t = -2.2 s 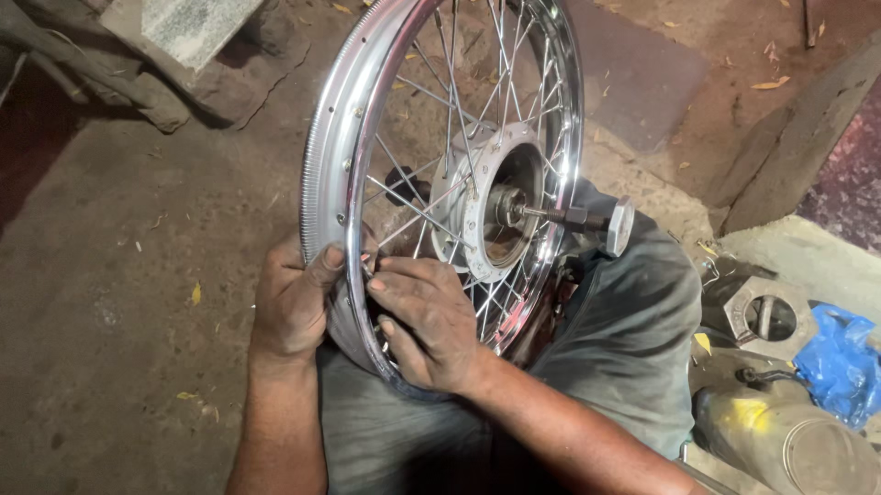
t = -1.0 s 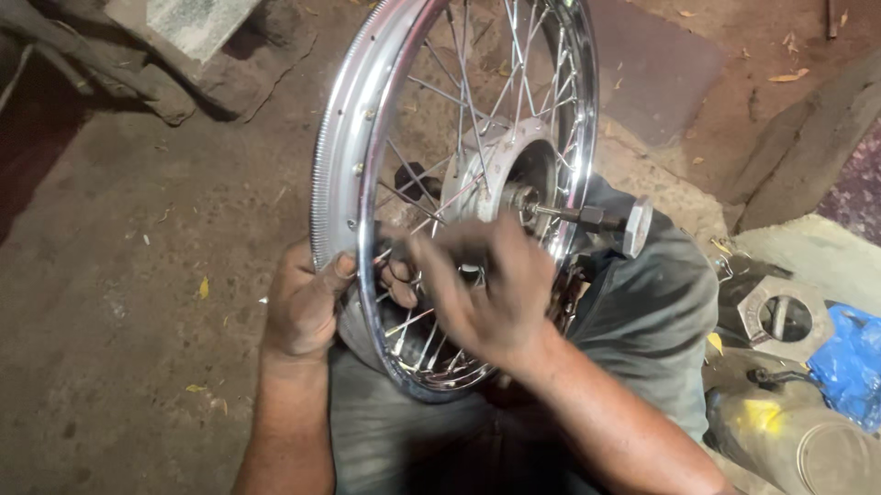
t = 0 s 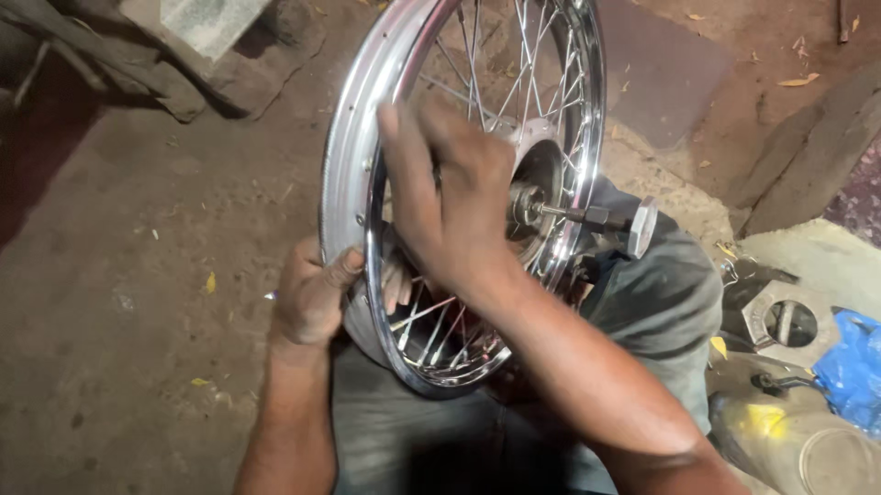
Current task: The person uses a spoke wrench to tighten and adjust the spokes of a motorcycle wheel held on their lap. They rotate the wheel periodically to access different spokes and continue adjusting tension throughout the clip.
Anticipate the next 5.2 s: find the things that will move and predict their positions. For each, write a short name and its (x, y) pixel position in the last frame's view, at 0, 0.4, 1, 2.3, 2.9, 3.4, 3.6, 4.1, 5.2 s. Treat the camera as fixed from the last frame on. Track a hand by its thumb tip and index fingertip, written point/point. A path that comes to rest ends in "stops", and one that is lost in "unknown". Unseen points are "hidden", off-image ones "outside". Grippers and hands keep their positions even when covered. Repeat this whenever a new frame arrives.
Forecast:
chrome spoked motorcycle wheel: (476, 182) (473, 193) (471, 195) (479, 190) (477, 200) (471, 197) (472, 204) (461, 198) (471, 204)
flat metal spoke wrench: (415, 272) (429, 255) hidden (419, 314) (414, 179) (400, 281) (401, 288) (410, 236) (430, 253)
left hand: (357, 255)/(385, 275) (362, 253)/(397, 243) (360, 252)/(395, 251) (355, 254)/(390, 243) (346, 245)/(380, 253) (350, 247)/(380, 236) (350, 251)/(379, 237) (350, 252)/(390, 225) (359, 266)/(388, 246)
right hand: (387, 98)/(412, 161) (422, 242)/(425, 236) (409, 319)/(407, 287) (412, 313)/(417, 299) (368, 157)/(376, 160) (392, 329)/(408, 285) (397, 328)/(409, 291) (413, 181)/(437, 219) (418, 227)/(434, 221)

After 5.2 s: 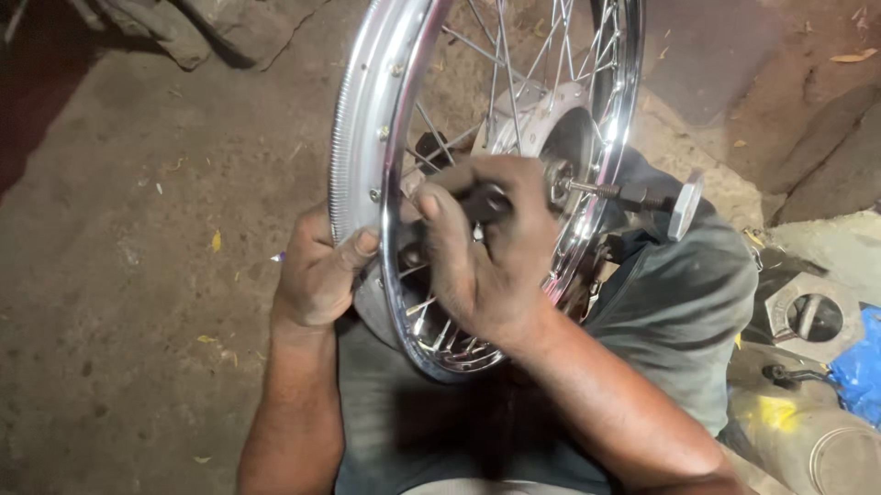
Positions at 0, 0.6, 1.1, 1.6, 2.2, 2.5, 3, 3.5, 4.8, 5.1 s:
chrome spoked motorcycle wheel: (501, 162) (510, 153) (514, 157) (515, 150) (515, 158) (511, 156) (507, 156) stops
flat metal spoke wrench: (454, 220) (427, 263) (442, 148) (461, 170) (451, 270) (445, 262) (458, 221) (506, 200) (421, 275) (437, 266)
left hand: (373, 231)/(406, 208) (375, 230)/(411, 219) (376, 242)/(407, 235) (373, 230)/(401, 208) (374, 225)/(417, 191) (370, 220)/(410, 193) (360, 229)/(385, 213) (338, 234)/(377, 194) (340, 227)/(384, 218) (342, 236)/(385, 226)
right hand: (441, 190)/(459, 182) (431, 253)/(434, 224) (444, 169)/(469, 128) (440, 173)/(466, 153) (442, 280)/(455, 271) (435, 279)/(448, 270) (425, 221)/(446, 202) (507, 193)/(520, 180) (425, 306)/(439, 287) (443, 266)/(446, 255)

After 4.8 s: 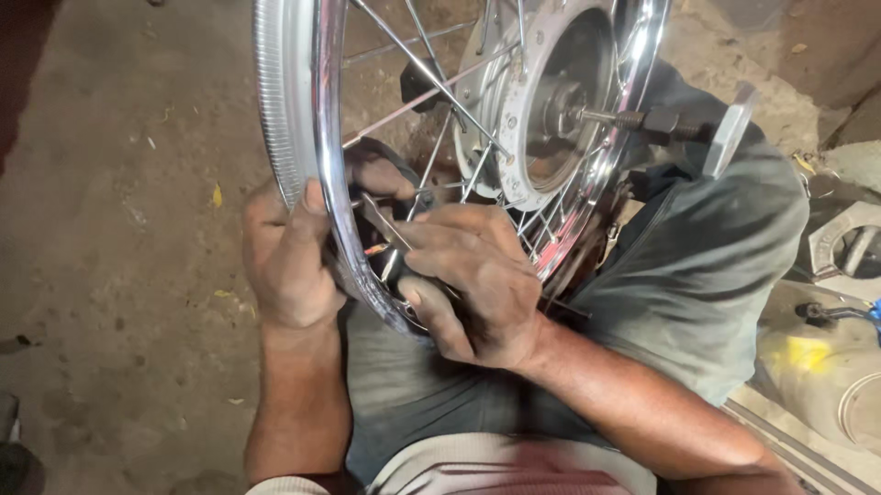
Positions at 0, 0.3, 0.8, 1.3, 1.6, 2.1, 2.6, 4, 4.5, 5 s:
chrome spoked motorcycle wheel: (489, 99) (498, 99) (524, 97) (506, 89) (502, 87) (513, 97) (401, 134) (490, 67) (498, 78) (519, 89)
flat metal spoke wrench: (406, 247) (424, 236) (421, 243) (443, 162) (454, 206) (447, 256) (472, 235) (455, 223) (425, 230) (428, 97)
left hand: (308, 193)/(367, 179) (315, 203)/(369, 188) (355, 194)/(398, 183) (356, 206)/(408, 175) (354, 201)/(404, 179) (360, 153)/(422, 159) (305, 291)/(257, 284) (338, 156)/(403, 134) (303, 143)/(408, 149) (340, 168)/(405, 160)
right hand: (412, 282)/(425, 261) (431, 236)/(434, 223) (431, 234)/(450, 250) (404, 131)/(445, 95) (461, 202)/(484, 191) (443, 268)/(449, 252) (443, 252)/(455, 241) (472, 239)/(466, 235) (403, 289)/(411, 234) outside/(416, 64)

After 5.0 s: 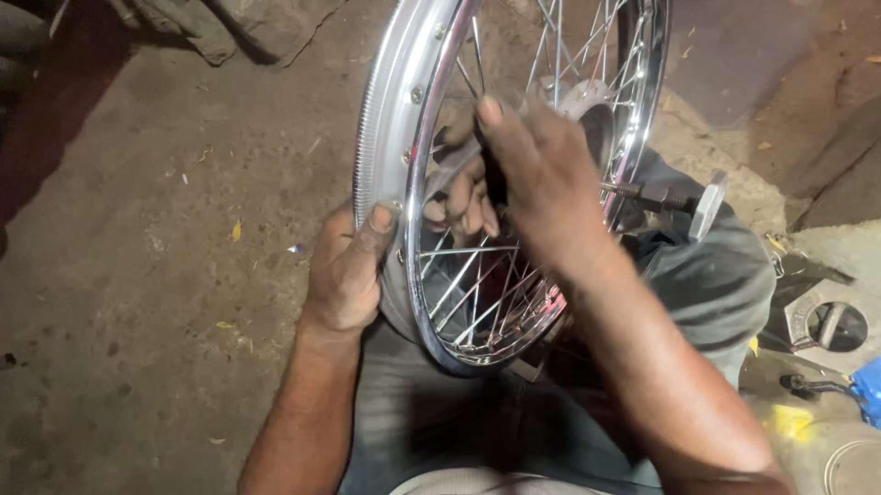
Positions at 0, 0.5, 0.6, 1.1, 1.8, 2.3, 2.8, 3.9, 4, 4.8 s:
flat metal spoke wrench: (457, 162) (457, 279) (482, 266) (475, 226) (477, 249) (474, 260) (448, 294) (456, 280) (466, 271) (492, 226)
left hand: (380, 211)/(427, 210) (390, 206)/(448, 205) (397, 207)/(450, 192) (391, 211)/(427, 199) (393, 212)/(438, 211) (397, 211)/(441, 206) (391, 215)/(435, 218) (398, 221)/(440, 219) (396, 224)/(440, 221) (392, 230)/(429, 204)
right hand: (475, 96)/(448, 138) (440, 305)/(454, 269) (458, 282)/(466, 254) (474, 211)/(476, 197) (496, 254)/(496, 221) (461, 283)/(469, 248) (428, 346)/(436, 272) (457, 342)/(458, 286) (457, 344)/(457, 284) (507, 205)/(475, 179)

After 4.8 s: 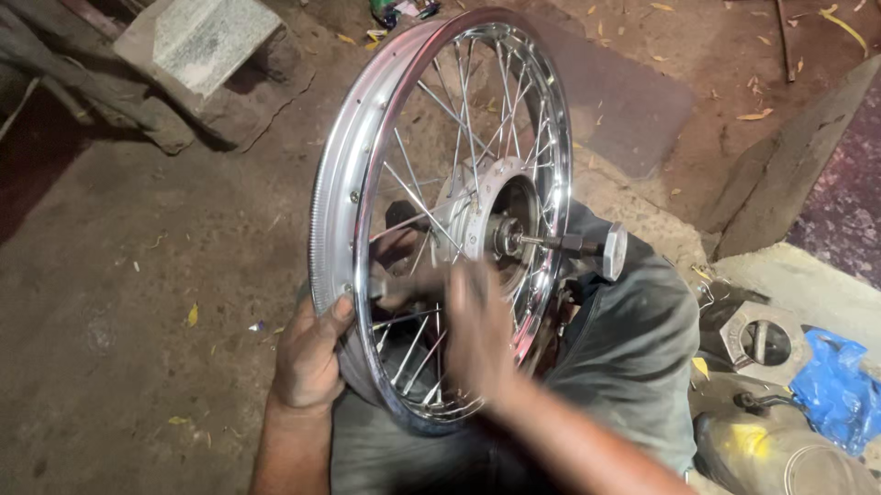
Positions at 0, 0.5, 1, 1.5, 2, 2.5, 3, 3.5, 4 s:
flat metal spoke wrench: (429, 282) (428, 302) (402, 350) (398, 251) (465, 290) (468, 296) (470, 286) (458, 257) (413, 277)
left hand: (343, 294)/(377, 267) (343, 304)/(372, 279) (326, 301)/(375, 289) (345, 292)/(380, 279) (291, 201)/(374, 189) (355, 203)/(384, 208) (361, 209)/(380, 205) (317, 204)/(359, 196) (284, 236)/(372, 225)
right hand: (439, 263)/(411, 243) (449, 302)/(427, 290) (391, 386)/(393, 332) (431, 190)/(399, 231) (502, 283)/(472, 285) (501, 280)/(470, 290) (503, 280)/(474, 280) (476, 273)/(466, 255) (416, 271)/(399, 228)

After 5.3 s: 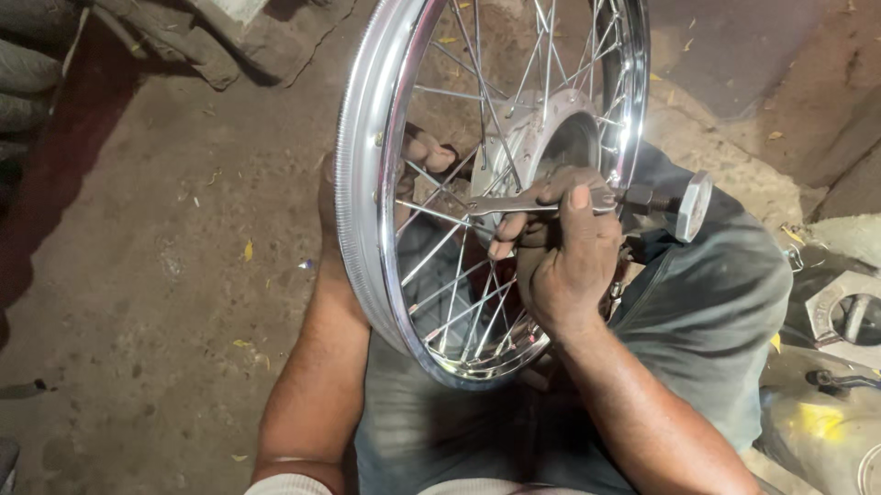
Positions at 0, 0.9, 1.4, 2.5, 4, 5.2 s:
chrome spoked motorcycle wheel: (507, 168) (493, 162) (493, 170) (488, 174) (507, 168) (504, 170)
flat metal spoke wrench: (540, 203) (452, 190) (468, 187) (477, 116) (544, 177) (537, 182)
left hand: (365, 133)/(412, 145) (386, 162)/(410, 154) (387, 156)/(414, 153) (386, 155)/(415, 141) (393, 153)/(406, 111) (400, 158)/(407, 114)
right hand: (589, 188)/(550, 195) (463, 208)/(457, 187) (479, 202)/(466, 185) (500, 90)/(464, 112) (585, 165)/(552, 167) (574, 171)/(542, 169)

